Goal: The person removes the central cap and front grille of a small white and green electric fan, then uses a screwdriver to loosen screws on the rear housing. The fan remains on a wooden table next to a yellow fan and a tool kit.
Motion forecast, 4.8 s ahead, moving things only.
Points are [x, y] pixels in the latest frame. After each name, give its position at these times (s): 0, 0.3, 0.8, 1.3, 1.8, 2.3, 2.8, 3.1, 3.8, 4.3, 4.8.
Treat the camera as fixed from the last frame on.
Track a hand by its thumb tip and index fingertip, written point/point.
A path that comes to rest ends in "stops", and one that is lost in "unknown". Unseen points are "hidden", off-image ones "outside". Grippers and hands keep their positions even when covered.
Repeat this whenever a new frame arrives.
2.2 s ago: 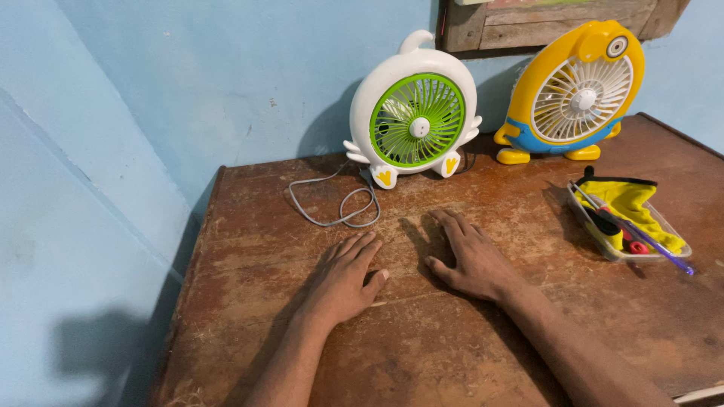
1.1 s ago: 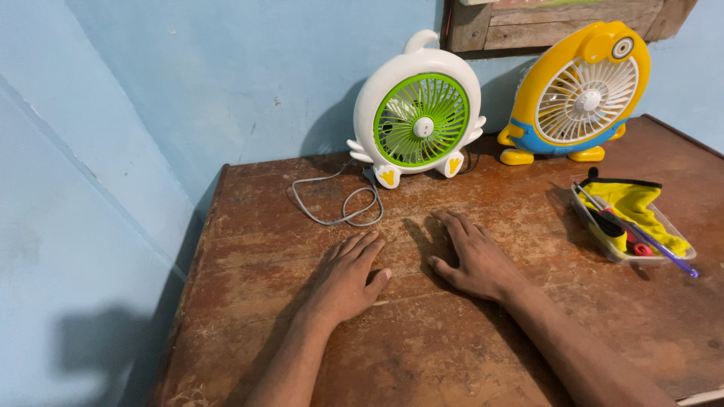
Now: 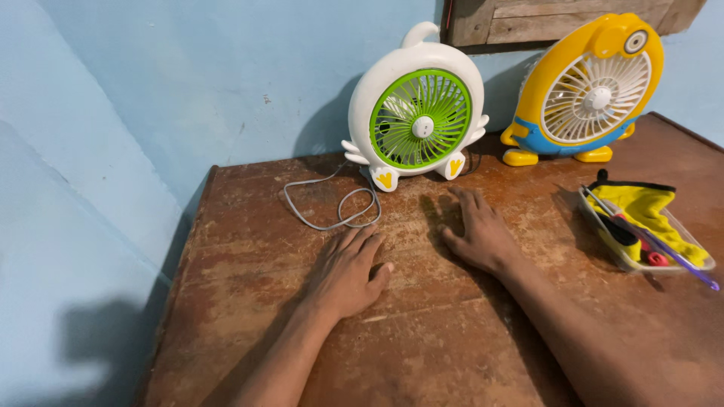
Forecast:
white and green fan: [416, 113] [416, 113] [416, 111] [415, 107] [400, 113] [401, 137] [411, 127] [411, 135] [419, 130] [422, 123] [416, 123]
small white fan cap: [422, 127] [422, 127] [422, 127] [420, 125] [407, 130] [409, 156] [420, 150] [418, 159] [433, 150] [428, 142] [429, 142]
green fan grille: [421, 119] [421, 119] [421, 119] [418, 115] [403, 122] [406, 148] [416, 142] [415, 151] [427, 142] [426, 135] [422, 135]
left hand: [388, 265]/[375, 229] [393, 227]/[371, 188] [405, 185]/[370, 169] [396, 178]/[364, 160] [383, 192]/[349, 180] [377, 221]/[332, 208] [377, 203]/[318, 150] [376, 203]/[315, 153] [382, 199]/[335, 136] [375, 192]/[331, 118] [377, 199]/[328, 130]
right hand: [444, 232]/[455, 187] [452, 197]/[473, 158] [437, 173]/[460, 151] [434, 172]/[457, 154] [424, 184]/[447, 165] [430, 210]/[454, 184] [434, 195]/[451, 163] [399, 183]/[424, 158] [413, 165]/[445, 148] [413, 160]/[433, 153] [416, 154]/[446, 144]

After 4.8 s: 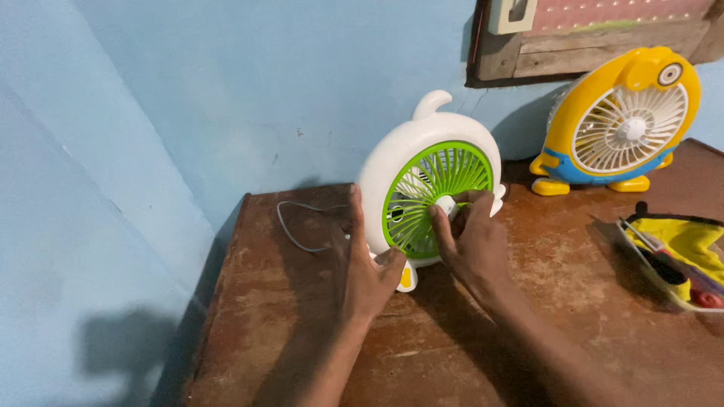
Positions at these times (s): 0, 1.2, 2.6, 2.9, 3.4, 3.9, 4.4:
small white fan cap: [446, 206] [425, 203] [459, 191] [446, 194] [439, 189] stops
left hand: [397, 251]/[350, 191] [379, 234]/[347, 165] [413, 229]/[366, 163] [405, 227]/[359, 157] [398, 233]/[350, 167] [393, 231]/[344, 164] [402, 230]/[352, 166]
right hand: [434, 209]/[464, 199] [441, 219]/[437, 205] [447, 178]/[470, 177] [434, 182]/[449, 192] [427, 186]/[444, 177] [423, 181]/[441, 189] [428, 191]/[446, 179]

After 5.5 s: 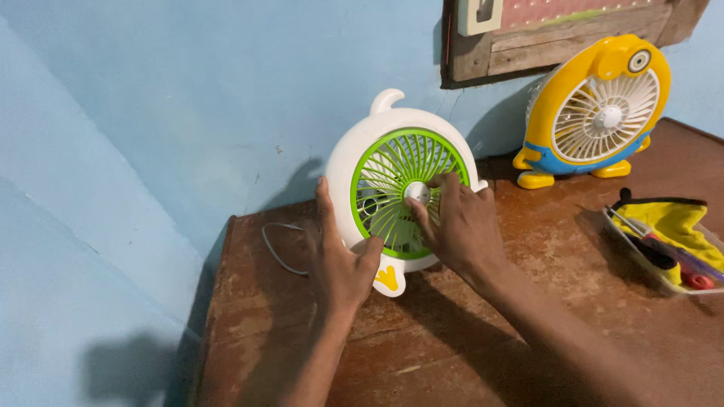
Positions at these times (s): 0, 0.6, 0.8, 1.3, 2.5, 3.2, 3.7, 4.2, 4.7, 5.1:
small white fan cap: [417, 193] [411, 198] [414, 201] [424, 197] [428, 194] [427, 201] [429, 200] [436, 202] [426, 204] [426, 202]
green fan grille: [409, 193] [410, 197] [411, 199] [416, 194] [419, 195] [419, 198] [422, 197] [426, 199] [421, 199] [418, 199]
left hand: [375, 239]/[319, 179] [378, 244]/[320, 179] [378, 245]/[321, 180] [382, 244]/[327, 181] [392, 241]/[330, 178] [390, 242]/[332, 181] [390, 248]/[335, 182] [395, 248]/[341, 182] [390, 249]/[336, 180] [388, 244]/[331, 182]
right hand: [408, 203]/[435, 179] [408, 212]/[417, 195] [427, 225]/[417, 202] [409, 202]/[435, 186] [414, 196]/[435, 190] [423, 217]/[428, 186] [428, 215]/[436, 188] [422, 213]/[441, 197] [427, 219]/[423, 192] [425, 218]/[436, 187]

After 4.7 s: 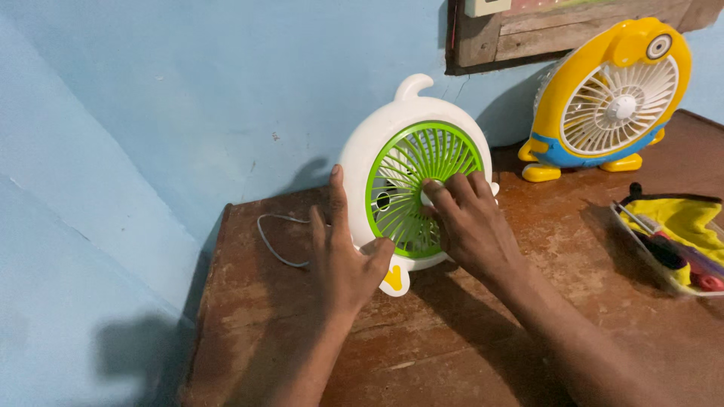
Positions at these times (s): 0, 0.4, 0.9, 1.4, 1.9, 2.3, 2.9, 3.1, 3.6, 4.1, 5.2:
right hand: [430, 211]/[426, 183] [428, 210]/[440, 177] [435, 211]/[439, 180] [427, 210]/[439, 182] [432, 225]/[440, 170] [434, 218]/[430, 184] [424, 211]/[439, 181] [430, 213]/[427, 184] [422, 214]/[436, 182] [426, 214]/[435, 175] [421, 217]/[438, 184]

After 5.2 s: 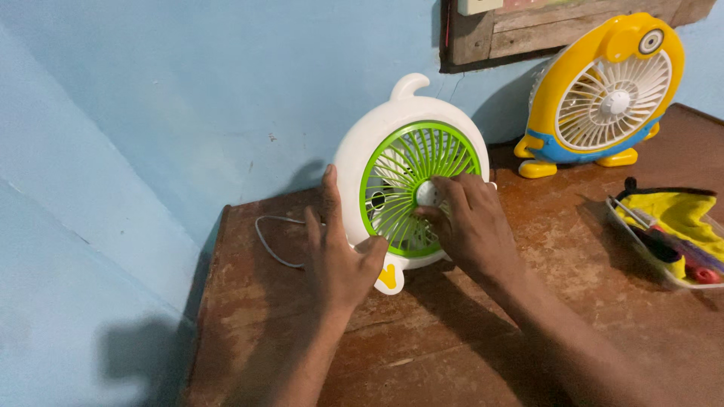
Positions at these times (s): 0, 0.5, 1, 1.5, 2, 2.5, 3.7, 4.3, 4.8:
small white fan cap: [428, 193] [424, 191] [423, 196] [428, 193] [425, 193] [427, 195] [429, 196] [427, 192] [503, 276]
right hand: [418, 213]/[434, 180] [422, 213]/[441, 166] [441, 214]/[421, 178] [426, 209]/[429, 174] [419, 214]/[432, 175] [418, 215]/[428, 173] [434, 216]/[418, 191] [426, 211]/[425, 188] [488, 178]/[489, 158]

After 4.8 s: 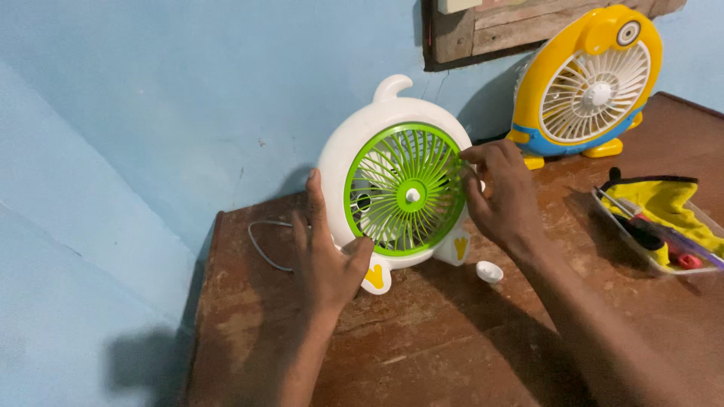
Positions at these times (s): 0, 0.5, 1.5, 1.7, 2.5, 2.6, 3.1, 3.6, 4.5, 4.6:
white and green fan: [396, 183] [406, 188] [394, 203] [395, 204] [397, 202] [397, 202] [397, 200] [392, 197] [369, 188] [374, 189]
green fan grille: [406, 190] [412, 198] [400, 214] [401, 217] [405, 215] [404, 215] [404, 213] [399, 208] [374, 196] [379, 198]
left hand: [371, 238]/[313, 173] [360, 234]/[322, 179] [348, 257]/[313, 218] [386, 278]/[309, 226] [390, 285]/[313, 223] [389, 286]/[313, 224] [389, 283]/[313, 222] [389, 278]/[307, 221] [380, 268]/[285, 224] [382, 270]/[290, 223]
right hand: [469, 176]/[469, 156] [459, 206]/[454, 166] [463, 218]/[453, 184] [463, 221]/[467, 208] [465, 224]/[473, 217] [467, 223]/[475, 213] [469, 218]/[478, 218] [465, 220]/[449, 170] [456, 228]/[435, 176] [456, 230]/[436, 173]

